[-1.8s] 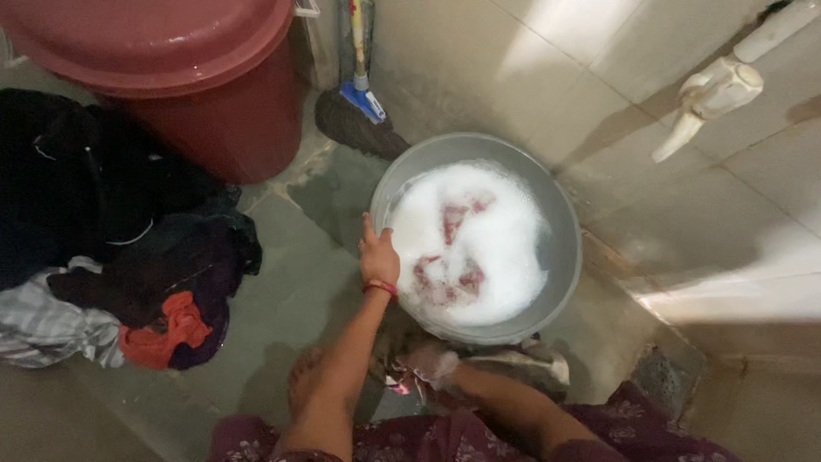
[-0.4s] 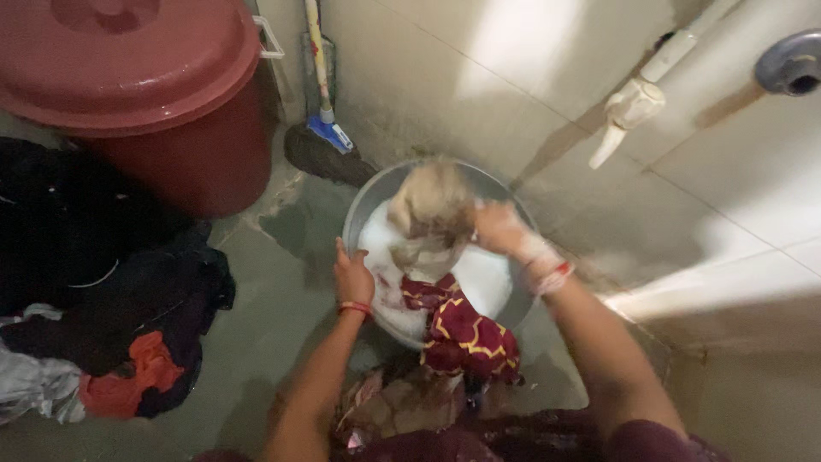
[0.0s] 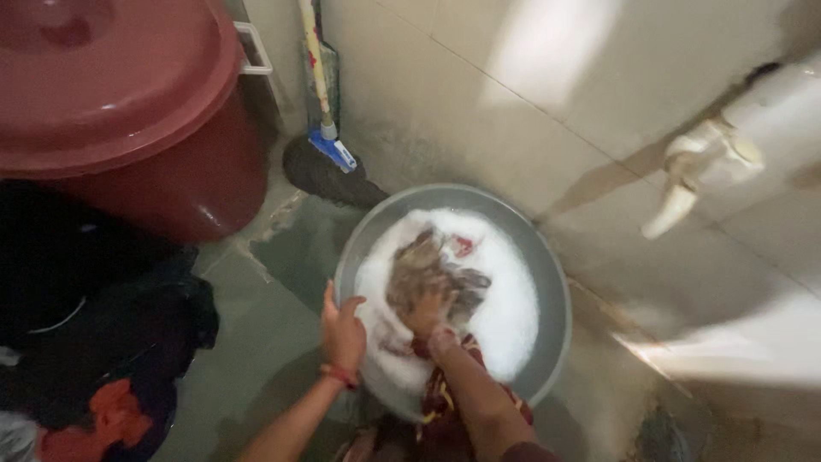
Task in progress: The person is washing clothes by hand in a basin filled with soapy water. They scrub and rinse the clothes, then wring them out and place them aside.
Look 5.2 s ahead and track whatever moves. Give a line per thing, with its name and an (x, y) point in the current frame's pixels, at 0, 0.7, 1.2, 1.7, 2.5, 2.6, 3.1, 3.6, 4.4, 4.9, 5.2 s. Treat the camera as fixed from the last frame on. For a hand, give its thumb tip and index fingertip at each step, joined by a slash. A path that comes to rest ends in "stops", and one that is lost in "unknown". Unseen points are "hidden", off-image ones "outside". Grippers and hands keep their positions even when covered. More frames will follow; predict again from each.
maroon cloth with yellow pattern: (449, 391) (449, 391) (457, 402) (583, 344) (433, 270) (448, 253) (445, 261) (428, 299) (428, 299) (428, 299) hidden
grey-beige cloth: (430, 276) (412, 287) (439, 344) (439, 344) hidden hidden hidden hidden hidden hidden hidden
bunch of tan-pink and navy clothes: outside outside outside outside outside outside outside outside (385, 455) (455, 399) (593, 344)
left hand: (347, 319)/(363, 303) (352, 317)/(364, 300) (357, 301)/(338, 286) (359, 306)/(367, 296) (349, 324)/(363, 303) (351, 320)/(364, 300) (355, 319)/(365, 303) (357, 300)/(360, 287) (354, 301)/(362, 293) (357, 299)/(347, 282) (358, 299)/(347, 283)
right hand: (399, 307)/(411, 279) (396, 342)/(393, 316) (475, 429)/(455, 391) (637, 249)/(616, 220) (422, 310)/(420, 293) (426, 307)/(425, 292) (409, 317)/(408, 307) (423, 386)/(417, 380) (398, 456)/(392, 435) (488, 335)/(471, 318) (757, 231)/(717, 227)

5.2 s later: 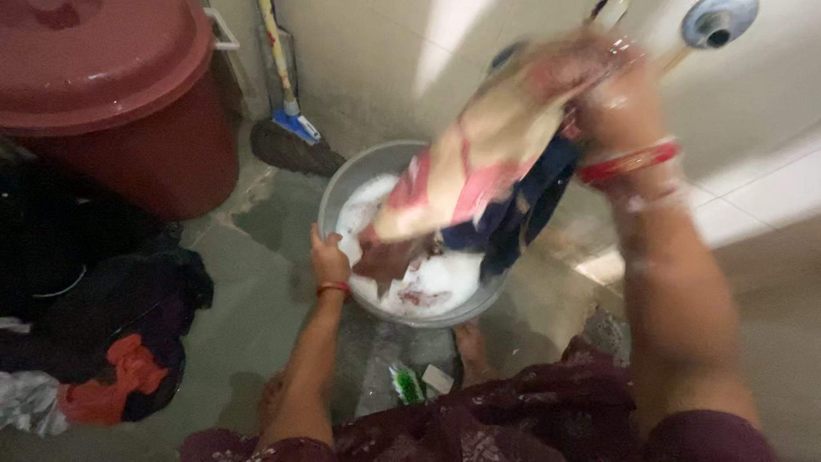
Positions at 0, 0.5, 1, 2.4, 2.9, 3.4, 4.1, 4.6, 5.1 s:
maroon cloth with yellow pattern: hidden hidden hidden (407, 246) (400, 304) hidden hidden hidden hidden
bunch of tan-pink and navy clothes: (481, 160) (426, 239) (407, 258) (430, 276) (428, 243) (419, 251) (412, 263) (418, 266) (441, 258)
left hand: (334, 240)/(322, 230) (333, 254)/(340, 245) (331, 263)/(339, 247) (331, 248)/(330, 232) (331, 258)/(339, 245) stops
right hand: (561, 73)/(543, 78) (504, 239)/(499, 218) (396, 286)/(385, 257) (418, 239)/(426, 220) (391, 297)/(394, 291) (395, 285)/(391, 277) (391, 254)/(391, 246) (380, 264)/(372, 253) (394, 267)/(393, 256)

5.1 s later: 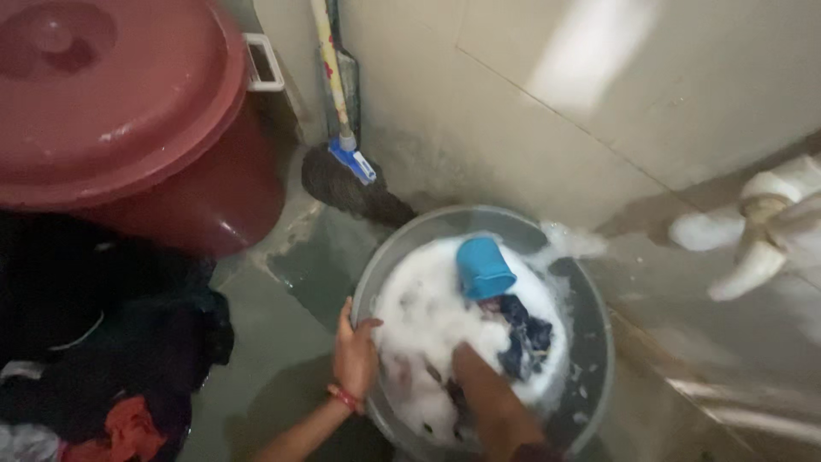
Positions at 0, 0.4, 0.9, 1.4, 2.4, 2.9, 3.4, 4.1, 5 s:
bunch of tan-pink and navy clothes: (500, 336) (466, 355) (452, 338) (461, 288) (440, 314) (452, 297) (448, 297) (430, 301) (425, 302)
right hand: (442, 336)/(442, 319) (484, 328)/(508, 304) (426, 332)/(434, 308) (413, 344)/(412, 320) (438, 331)/(439, 304) (429, 365)/(425, 342) (456, 318)/(457, 296) (442, 342)/(441, 330) (454, 269)/(458, 261)

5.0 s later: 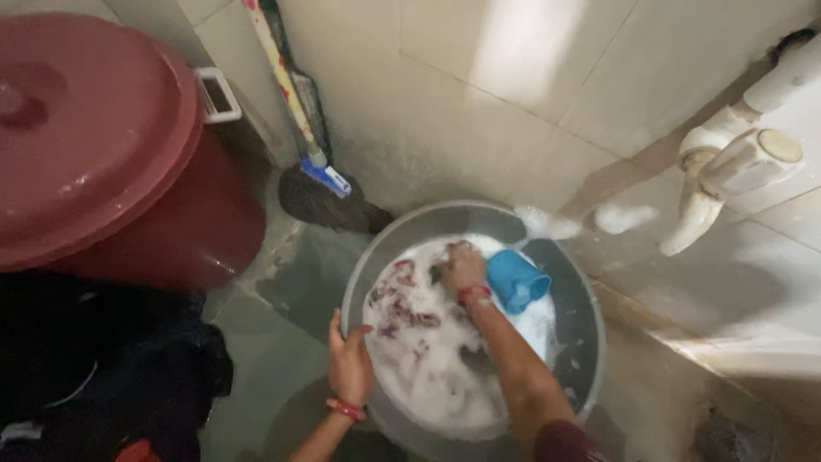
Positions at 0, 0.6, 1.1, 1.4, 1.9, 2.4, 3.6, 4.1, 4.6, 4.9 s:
blue plastic mug: (517, 280) (517, 280) (517, 280) (533, 297) (532, 294) (526, 261) (235, 337) (319, 257) stops
bunch of tan-pink and navy clothes: (417, 305) (427, 302) (434, 286) (438, 288) (438, 288) (438, 288) (455, 297) (449, 283) (456, 288) (454, 296)
left hand: (359, 346)/(368, 330) (356, 349)/(370, 330) (357, 345)/(360, 327) (352, 337)/(351, 313) (358, 336)/(355, 314) (357, 329)/(353, 315) (293, 316)/(277, 287) (429, 305)/(428, 282) (439, 332)/(430, 316) (450, 322)/(447, 314)
right hand: (441, 269)/(445, 261) (408, 337)/(402, 315) (427, 378)/(427, 368) (488, 290)/(499, 284) (561, 271)/(575, 265) (578, 260)/(563, 250) (488, 378)/(493, 355) (476, 344)/(483, 315) (489, 315)/(496, 297) (458, 294)/(460, 273)

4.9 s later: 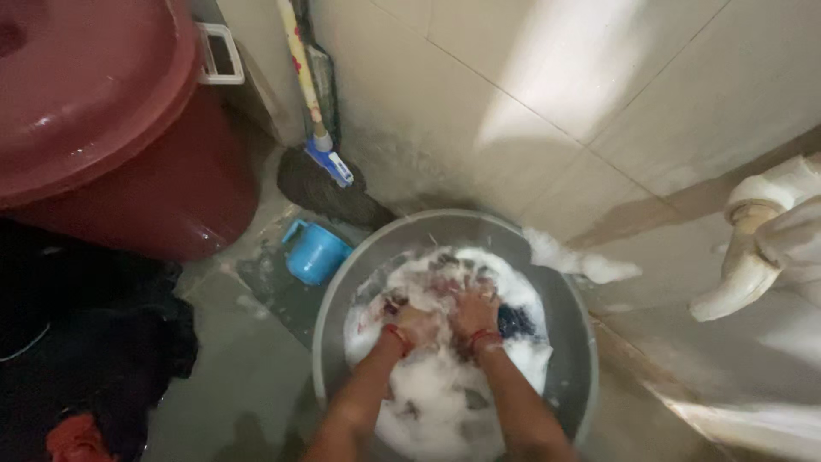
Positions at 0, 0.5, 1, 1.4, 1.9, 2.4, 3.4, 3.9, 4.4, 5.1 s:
bunch of tan-pink and navy clothes: (446, 305) (458, 315) (443, 306) (446, 302) (452, 314) (425, 301) (480, 320) (456, 314) (452, 300) (455, 314)
left hand: (440, 334)/(437, 324) (470, 349)/(468, 332) (440, 318)/(433, 305) (470, 317)/(463, 294) (453, 314)/(445, 294) (463, 397)/(461, 362) (430, 372)/(436, 349) (430, 361)/(427, 348) (429, 292)/(425, 291) (440, 373)/(446, 342)
right hand: (453, 306)/(458, 284) (469, 314)/(469, 319) (449, 324)/(459, 307) (458, 316)/(470, 305) (457, 329)/(464, 316) (468, 317)/(475, 314) (439, 350)/(447, 338) (447, 365)/(453, 332) (444, 344)/(449, 327) (459, 340)/(460, 323)

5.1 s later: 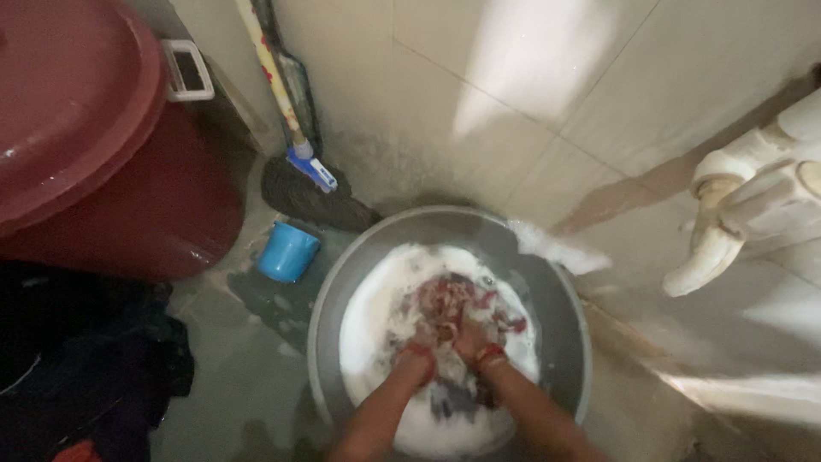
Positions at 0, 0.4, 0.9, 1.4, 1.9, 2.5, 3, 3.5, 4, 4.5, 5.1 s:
bunch of tan-pink and navy clothes: (449, 312) (475, 348) (438, 368) (443, 343) (445, 331) (454, 358) (448, 347) (439, 344) (433, 302) (433, 297) (415, 329)
left hand: (435, 373)/(439, 341) (428, 349)/(426, 339) (433, 308)/(433, 296) (429, 344)/(428, 322) (422, 359)/(420, 353) (406, 341)/(403, 335) (422, 330)/(418, 320) (422, 367)/(416, 355) (421, 341)/(413, 329) (427, 386)/(418, 367) (426, 446)/(415, 417)
right hand: (452, 339)/(453, 321) (449, 310)/(446, 278) (436, 387)/(426, 369) (432, 362)/(432, 350) (461, 321)/(463, 316) (421, 318)/(434, 284) (425, 406)/(435, 359) (438, 365)/(455, 332) (420, 423)/(429, 391) (427, 390)/(442, 378) (452, 412)/(461, 421)

